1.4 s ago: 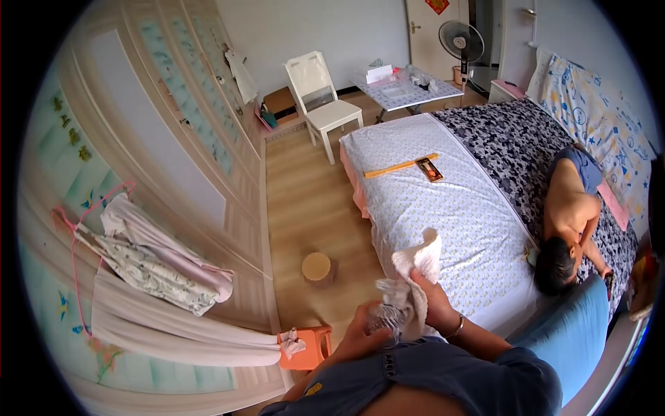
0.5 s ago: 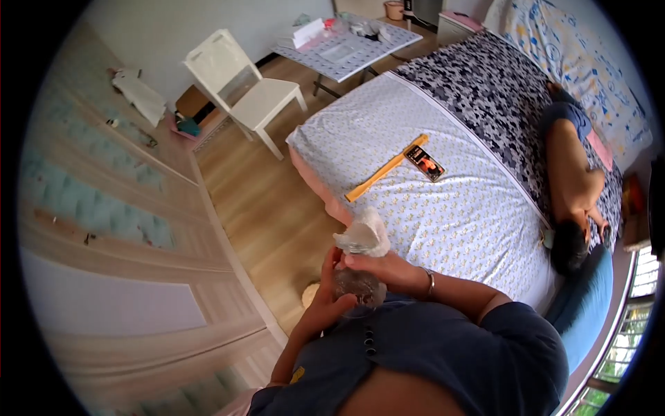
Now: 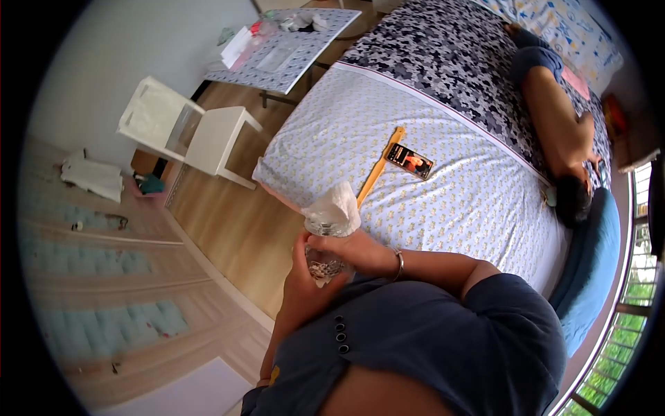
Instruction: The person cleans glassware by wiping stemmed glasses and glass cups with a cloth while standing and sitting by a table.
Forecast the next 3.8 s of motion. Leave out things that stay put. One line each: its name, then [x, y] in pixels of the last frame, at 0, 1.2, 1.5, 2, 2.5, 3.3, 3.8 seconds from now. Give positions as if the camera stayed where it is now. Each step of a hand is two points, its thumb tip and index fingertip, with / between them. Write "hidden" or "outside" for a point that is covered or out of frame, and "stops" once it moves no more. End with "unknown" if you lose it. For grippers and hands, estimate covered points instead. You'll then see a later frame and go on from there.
white wiping cloth: [336, 208] [249, 204] [258, 192] [272, 184] [236, 168] [216, 182] [212, 188]
clear stemmed glass: [325, 257] [227, 229] [231, 220] [240, 206] [210, 179] [201, 184] [196, 186]
left hand: [346, 273]/[305, 231] [224, 251]/[229, 197] [222, 245]/[242, 190] [225, 225]/[255, 177] [196, 196]/[223, 154] [184, 199]/[216, 168] [177, 197]/[216, 172]
right hand: [314, 242]/[309, 236] [216, 215]/[226, 207] [222, 210]/[232, 200] [235, 198]/[245, 186] [208, 169]/[223, 162] [206, 176]/[210, 176] [200, 184]/[207, 182]

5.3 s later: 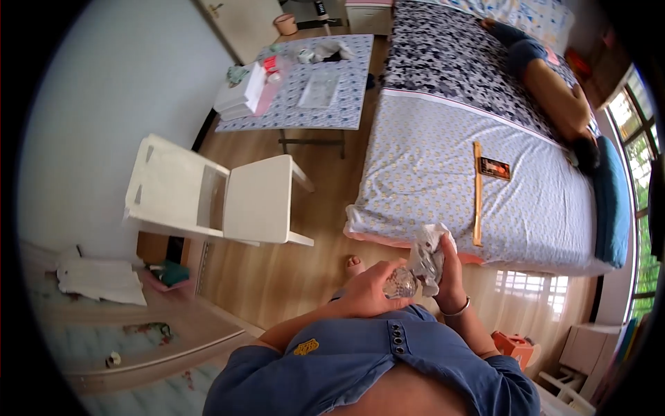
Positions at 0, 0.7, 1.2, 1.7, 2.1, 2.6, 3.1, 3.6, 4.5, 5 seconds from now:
white wiping cloth: [429, 255] [285, 264] [240, 234] [224, 241] [245, 203] [270, 165] [222, 156] [212, 169] [252, 159] [300, 156]
clear stemmed glass: [403, 281] [303, 290] [238, 289] [218, 278] [223, 216] [240, 191] [210, 184] [201, 186] [258, 149] [282, 143]
left hand: [409, 301]/[401, 263] [307, 305]/[309, 277] [234, 304]/[246, 275] [220, 296]/[222, 258] [233, 231]/[205, 204] [230, 207]/[234, 179] [212, 199]/[207, 166] [205, 204]/[202, 164] [253, 143]/[268, 146] [282, 141]/[295, 145]
right hand: [445, 237]/[427, 234] [308, 270]/[303, 258] [239, 245]/[240, 237] [223, 221]/[216, 232] [222, 232]/[225, 216] [254, 177]/[258, 174] [205, 166]/[207, 171] [197, 184]/[203, 174] [245, 179]/[259, 137] [297, 160]/[308, 145]

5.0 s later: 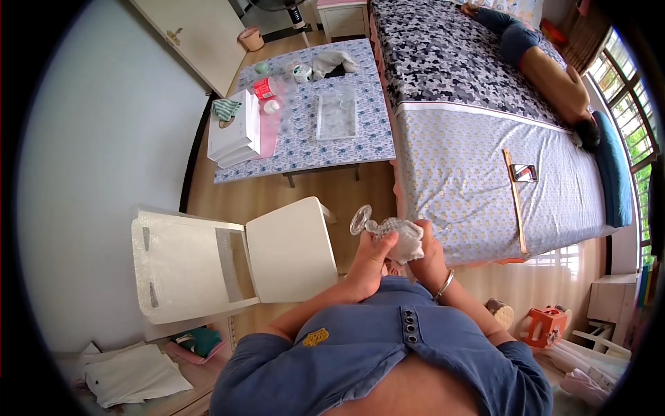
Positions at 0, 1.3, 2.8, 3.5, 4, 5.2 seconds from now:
white wiping cloth: [405, 240] [356, 117] [289, 168] [291, 150] [302, 122] [321, 108]
clear stemmed glass: [382, 230] [345, 113] [294, 166] [298, 137] [301, 107] [302, 100]
left hand: [391, 232]/[394, 226] [340, 96]/[347, 97] [283, 148]/[296, 155] [281, 130]/[299, 137] [291, 111]/[298, 111] [304, 108]/[314, 107]
right hand: [401, 245]/[412, 224] [352, 123]/[353, 117] [288, 176]/[290, 160] [290, 142]/[291, 138] [295, 112]/[301, 110] [323, 95]/[335, 88]

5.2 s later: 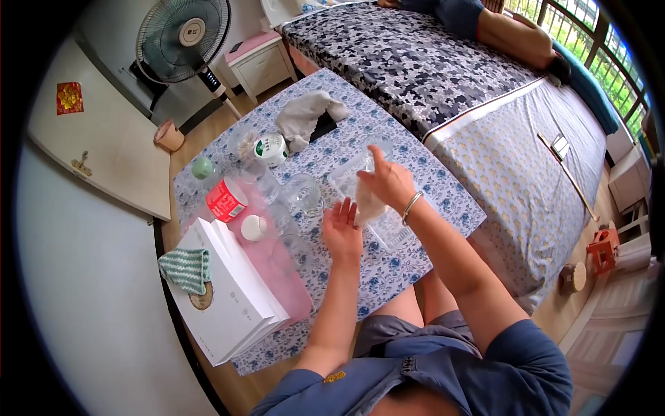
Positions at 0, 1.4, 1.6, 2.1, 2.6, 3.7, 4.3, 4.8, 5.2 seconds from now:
white wiping cloth: [368, 201] [391, 287] [397, 302] [422, 308] [428, 319] [427, 319] [428, 318] [430, 313] [419, 320]
clear stemmed glass: [378, 159] [381, 272] [386, 271] [397, 289] [407, 303] [405, 310] [392, 300] [389, 292] [394, 304]
left hand: [325, 210]/[338, 202] [369, 262]/[395, 260] [373, 272]/[404, 271] [396, 289]/[405, 290] [431, 326]/[420, 298] [419, 307]/[421, 302] [395, 285]/[404, 291] [381, 279]/[406, 278] [395, 294]/[407, 295]
right hand: [360, 175]/[373, 154] [416, 279]/[427, 257] [407, 297]/[424, 262] [422, 295]/[430, 283] [405, 324]/[406, 306] [416, 313]/[421, 300] [439, 316]/[443, 301] [421, 332]/[427, 314] [411, 352]/[411, 320]

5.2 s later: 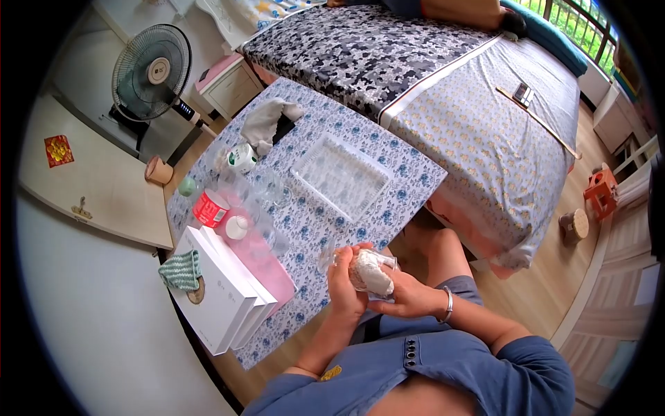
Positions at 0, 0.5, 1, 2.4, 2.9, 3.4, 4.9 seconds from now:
white wiping cloth: [372, 272] [369, 284] [373, 293] [379, 288] [376, 287] [389, 270] [408, 264]
clear stemmed glass: [361, 268] [361, 280] [364, 288] [372, 284] [371, 282] [381, 266] [393, 292]
left hand: [344, 250]/[357, 250] [330, 273]/[360, 257] [334, 271]/[370, 264] [352, 263]/[379, 261] [346, 261]/[373, 256] [378, 295]/[371, 242] [404, 314]/[398, 266]
right hand: [373, 307]/[363, 273] [372, 318]/[355, 282] [382, 329]/[359, 299] [374, 318]/[367, 286] [373, 320]/[363, 286] [393, 293]/[377, 266] [408, 283]/[406, 250]

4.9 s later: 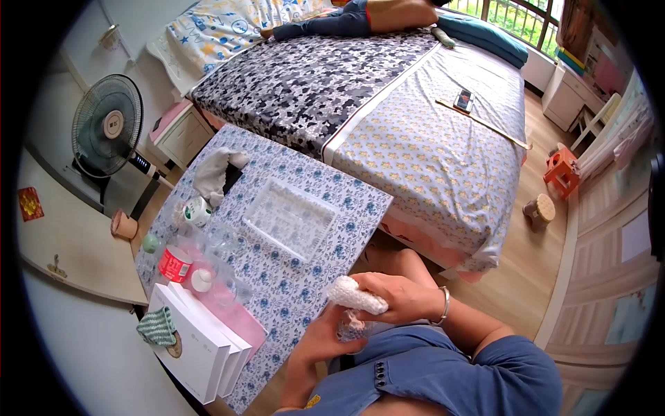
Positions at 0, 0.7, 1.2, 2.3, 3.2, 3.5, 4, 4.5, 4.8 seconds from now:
white wiping cloth: [356, 297] [377, 299] [372, 287] [372, 314] [366, 307] [363, 306] [359, 323] [361, 326] [363, 320]
clear stemmed glass: [351, 323] [358, 323] [349, 313] [333, 319] [323, 292] [319, 300] [354, 317] [351, 321] [350, 336]
left hand: [365, 342]/[352, 298] [365, 350]/[355, 315] [361, 332]/[344, 295] [343, 322]/[323, 297] [334, 313]/[301, 283] [328, 317]/[317, 286] [353, 325]/[344, 301] [364, 343]/[350, 301] [342, 335]/[362, 305]
right hand: [360, 314]/[352, 284] [364, 279]/[365, 291] [369, 300]/[364, 289] [359, 292]/[347, 292] [361, 281]/[352, 275] [358, 285]/[352, 284] [354, 344]/[347, 327] [360, 350]/[354, 326] [354, 343]/[347, 322]

